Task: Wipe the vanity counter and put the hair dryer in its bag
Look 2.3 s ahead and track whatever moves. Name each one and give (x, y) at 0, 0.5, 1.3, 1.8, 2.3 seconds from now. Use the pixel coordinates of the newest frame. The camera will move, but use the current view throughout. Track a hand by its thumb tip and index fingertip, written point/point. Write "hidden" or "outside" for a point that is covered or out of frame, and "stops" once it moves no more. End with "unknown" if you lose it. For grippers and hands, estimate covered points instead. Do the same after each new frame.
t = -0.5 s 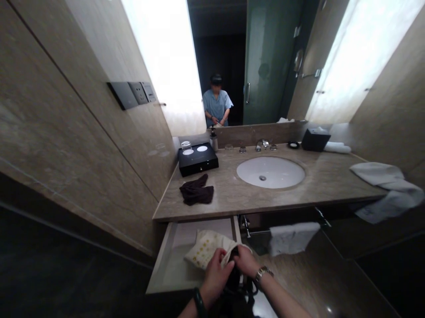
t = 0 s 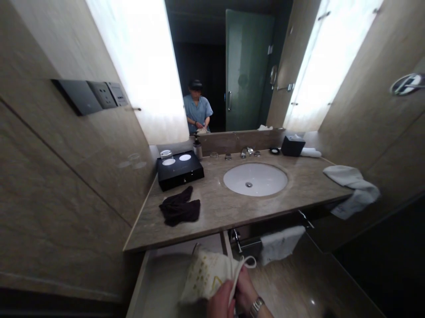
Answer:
cream drawstring bag: (211, 276) (225, 278) (233, 309) (229, 305) (217, 306)
black hair dryer with cord: (229, 290) (228, 279) (233, 302) (224, 285) (215, 305)
left hand: (232, 298)/(235, 288) (224, 257)/(219, 257) (230, 300)/(223, 294) (223, 295)/(218, 288) (199, 295)/(197, 285)

